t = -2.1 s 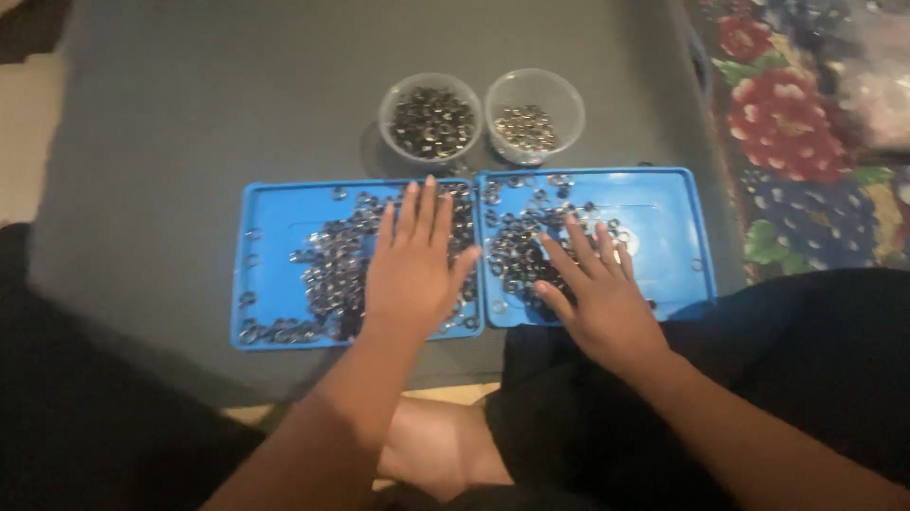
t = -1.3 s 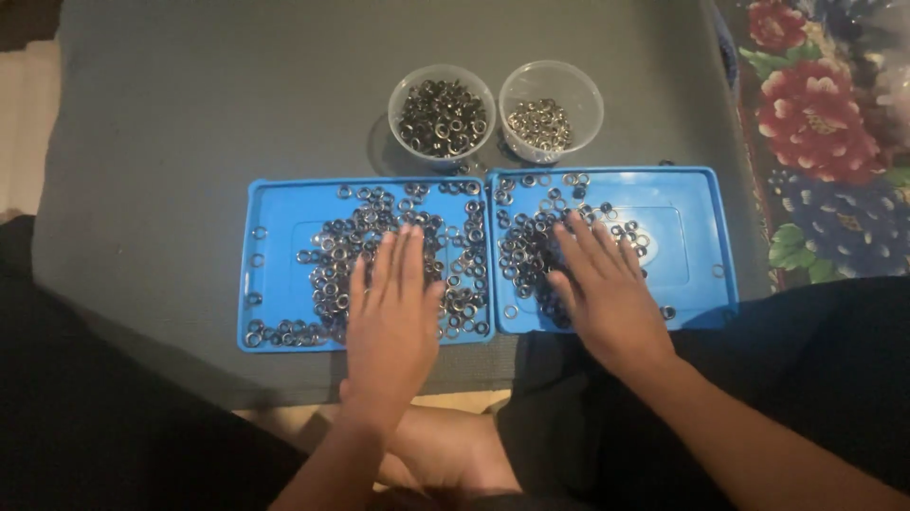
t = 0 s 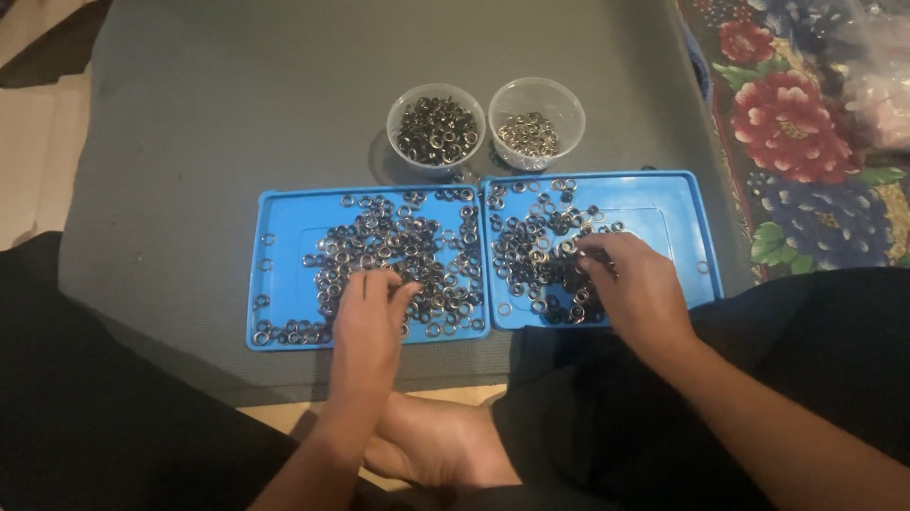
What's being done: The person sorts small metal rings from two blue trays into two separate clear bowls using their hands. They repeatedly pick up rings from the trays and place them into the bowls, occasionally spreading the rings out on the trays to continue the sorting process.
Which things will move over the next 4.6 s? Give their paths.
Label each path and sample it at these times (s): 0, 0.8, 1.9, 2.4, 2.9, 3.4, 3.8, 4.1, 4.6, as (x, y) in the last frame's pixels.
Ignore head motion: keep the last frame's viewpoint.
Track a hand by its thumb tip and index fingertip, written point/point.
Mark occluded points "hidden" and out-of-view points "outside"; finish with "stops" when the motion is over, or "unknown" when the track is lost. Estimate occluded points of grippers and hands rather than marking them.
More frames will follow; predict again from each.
small bunch of dark metal rings: hidden hidden (359, 293) hidden hidden hidden hidden (363, 274) hidden
left hand: (419, 287)/(399, 286) (378, 281)/(378, 275) (368, 296)/(364, 284) (381, 280)/(390, 279) (418, 309)/(397, 300) (402, 287)/(394, 287) (383, 278)/(379, 283) (355, 274)/(375, 263) (418, 311)/(407, 286)
right hand: (588, 265)/(582, 245) (603, 268)/(604, 239) (615, 268)/(611, 241) (595, 270)/(594, 264) (587, 274)/(589, 263) (589, 272)/(594, 269) (605, 258)/(612, 255) (627, 252)/(625, 240) (568, 296)/(583, 277)

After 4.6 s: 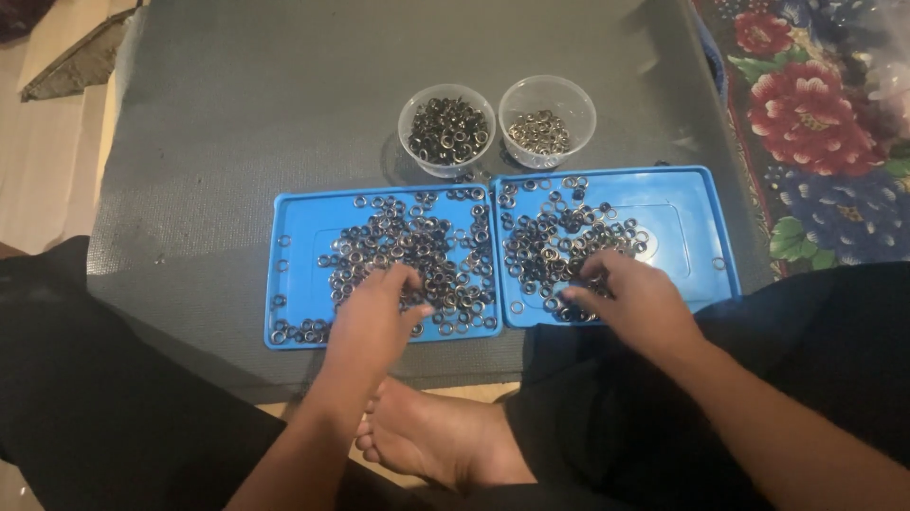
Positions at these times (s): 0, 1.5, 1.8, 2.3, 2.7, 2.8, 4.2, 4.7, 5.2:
left hand: (424, 314)/(413, 289) (380, 265)/(403, 262) (444, 298)/(422, 290) (385, 258)/(391, 274) (401, 262)/(394, 259) (405, 265)/(397, 263) (455, 300)/(426, 288) (433, 288)/(424, 286) (410, 277)/(408, 279)
right hand: (573, 297)/(588, 278) (590, 268)/(597, 262) (637, 248)/(627, 245) (577, 302)/(586, 294) (587, 301)/(602, 294) (588, 299)/(601, 293) (641, 237)/(644, 250) (577, 280)/(583, 269) (629, 246)/(636, 245)

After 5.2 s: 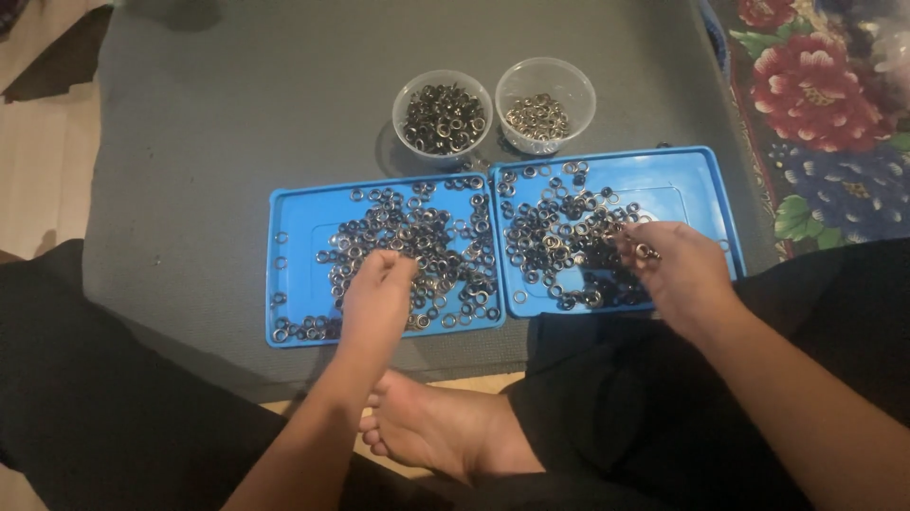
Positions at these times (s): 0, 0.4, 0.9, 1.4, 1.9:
small bunch of dark metal rings: hidden hidden (372, 276) (351, 265) (364, 263)
left hand: (411, 265)/(410, 267) (385, 270)/(382, 278) (393, 265)/(380, 263) (370, 250)/(373, 256) (366, 263)/(369, 242)
right hand: (634, 226)/(642, 225) (600, 241)/(615, 232) (617, 245)/(621, 238) (576, 287)/(586, 273) (583, 285)/(604, 283)

